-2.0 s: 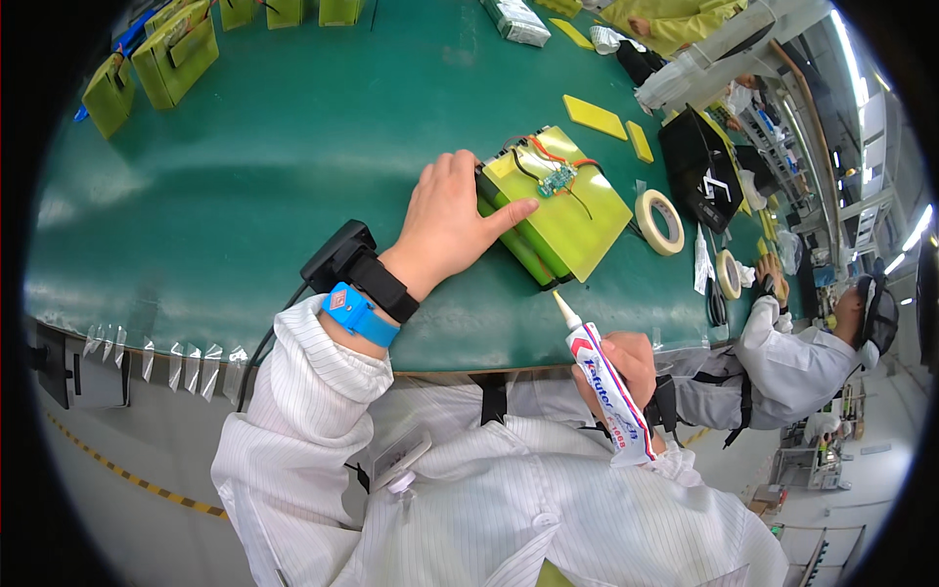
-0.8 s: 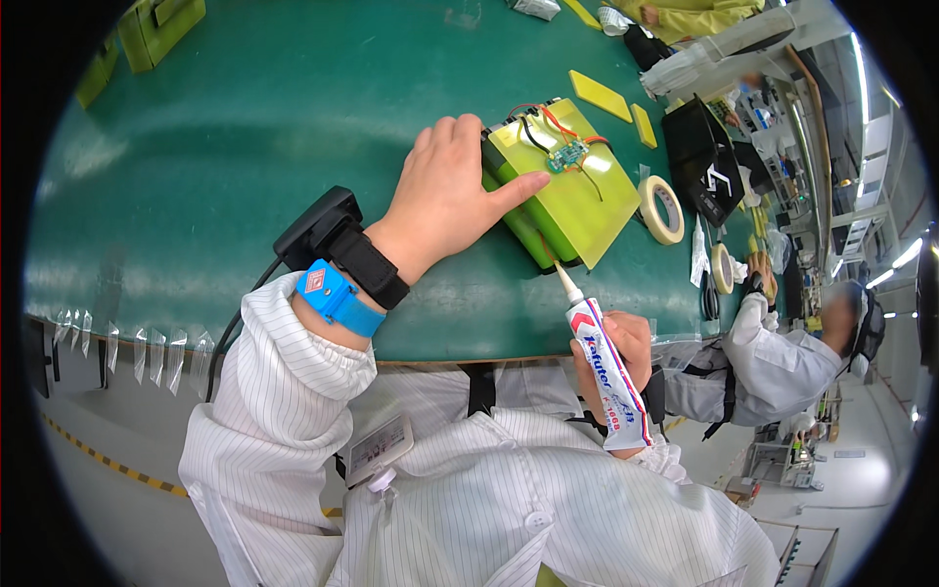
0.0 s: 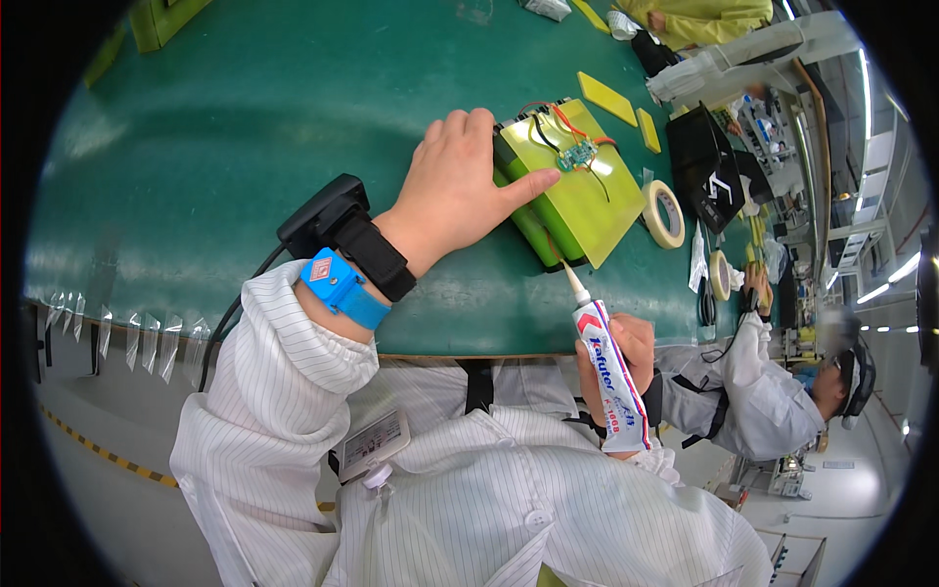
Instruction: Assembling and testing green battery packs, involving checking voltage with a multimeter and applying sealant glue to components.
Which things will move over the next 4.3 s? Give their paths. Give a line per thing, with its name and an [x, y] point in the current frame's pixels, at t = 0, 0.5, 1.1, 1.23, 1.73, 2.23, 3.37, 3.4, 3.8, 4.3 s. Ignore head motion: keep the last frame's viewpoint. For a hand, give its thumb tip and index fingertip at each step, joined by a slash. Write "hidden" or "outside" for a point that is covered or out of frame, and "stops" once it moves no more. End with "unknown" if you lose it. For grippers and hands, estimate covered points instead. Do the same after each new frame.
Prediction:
yellow-green battery pack with circuit board: [568, 183] [565, 175] [536, 180] [530, 180] [528, 184] [524, 185] [551, 152] [550, 152] [552, 151] [564, 170]
white Kafuter sealant tube: [609, 368] [692, 317] [671, 288] [671, 285] [691, 263] [646, 138] [661, 147] [661, 146] [670, 154] [696, 191]
left hand: [544, 176]/[488, 136] [531, 173]/[483, 132] [495, 185]/[458, 138] [487, 187]/[452, 142] [476, 190]/[447, 146] [471, 210]/[440, 217] [533, 121]/[498, 117] [533, 123]/[497, 118] [540, 133]/[494, 102] [541, 201]/[502, 99]
right hand: [574, 340]/[612, 325] [715, 324]/[690, 311] [682, 285]/[662, 277] [680, 281]/[661, 274] [695, 259]/[682, 257] [647, 135]/[626, 132] [660, 141]/[645, 136] [661, 141]/[647, 136] [670, 149]/[656, 140] [707, 196]/[689, 176]

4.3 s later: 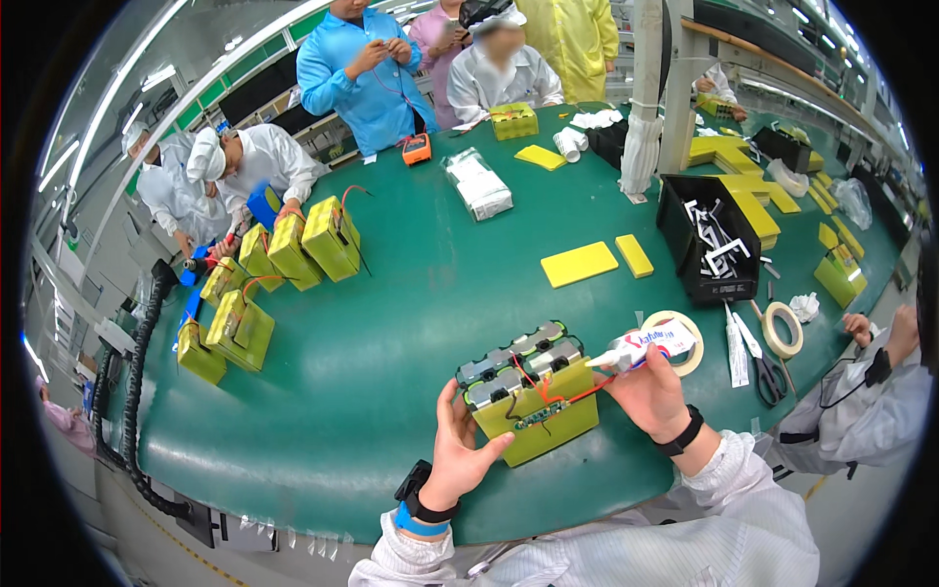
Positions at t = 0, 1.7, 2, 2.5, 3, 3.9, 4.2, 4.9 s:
yellow-green battery pack with circuit board: [530, 395] [562, 413] [559, 412] [568, 400] [565, 399] [572, 399] [558, 408] [559, 413]
white Kafuter sealant tube: [640, 348] [607, 307] [610, 302] [620, 303] [617, 307] [632, 298] [606, 303] [606, 308]
left hand: [510, 436]/[458, 376] [531, 459]/[482, 399] [530, 456]/[480, 400] [541, 451]/[493, 393] [537, 450]/[491, 391] [544, 451]/[495, 393] [530, 456]/[480, 398] [528, 460]/[479, 400]
right hand: [654, 345]/[628, 337] [576, 336]/[576, 335] [578, 337]/[582, 327] [601, 329]/[608, 293] [596, 330]/[603, 299] [603, 329]/[609, 304] [574, 333]/[577, 330] [573, 340]/[572, 338]

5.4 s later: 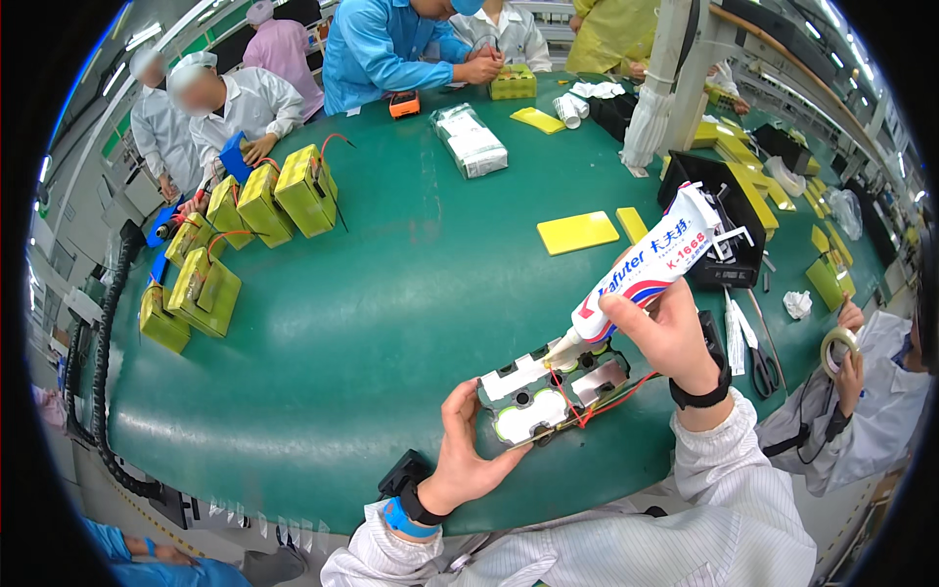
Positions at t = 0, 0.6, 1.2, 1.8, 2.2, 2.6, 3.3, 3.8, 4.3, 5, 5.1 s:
yellow-green battery pack with circuit board: [555, 390] [555, 385] [537, 383] [528, 382] [523, 380] [527, 380] [515, 385] hidden hidden [524, 383] [524, 382]
white Kafuter sealant tube: [641, 271] [651, 247] [821, 293] [752, 361] [762, 363] [744, 358] [807, 330] [814, 324] [796, 323] [772, 317] [769, 312]
left hand: [527, 445]/[476, 379] [527, 442]/[476, 376] [513, 440]/[459, 371] [497, 431]/[448, 369] [495, 430]/[442, 365] [498, 435]/[444, 367] [489, 437]/[433, 372] unknown
right hand: [601, 303]/[598, 303] [668, 223]/[639, 242] [834, 294]/[818, 284] [764, 358]/[748, 348] [772, 366]/[758, 354] [756, 360]/[743, 352] [814, 335]/[809, 326] [805, 311]/[813, 312] [792, 320]/[790, 320] [788, 323]/[777, 325] [785, 327]/[773, 329]

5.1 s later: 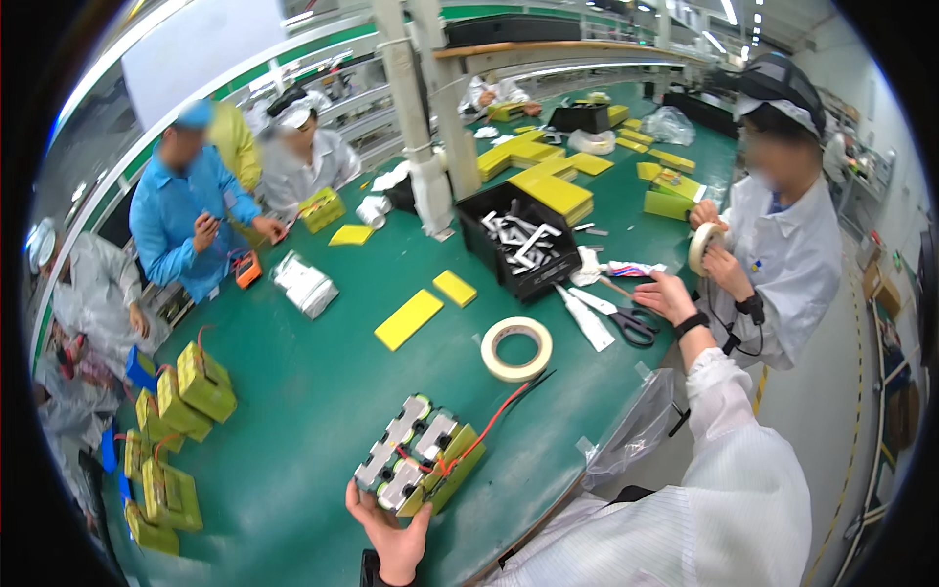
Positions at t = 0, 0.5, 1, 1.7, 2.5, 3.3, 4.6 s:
yellow-green battery pack with circuit board: [420, 456] [428, 450] [429, 445] [433, 437] [438, 432] [441, 440] [411, 456]
left hand: [428, 506]/[354, 474] [438, 499]/[365, 466] [439, 496]/[364, 460] [447, 487]/[375, 443] [442, 479]/[384, 441] [447, 492]/[391, 458] [397, 483]/[369, 455]
right hand: [651, 270]/[644, 279] [590, 314]/[582, 287] [478, 448]/[414, 389] [482, 437]/[430, 373] [486, 432]/[433, 372] [488, 437]/[442, 394] [420, 423]/[406, 409]

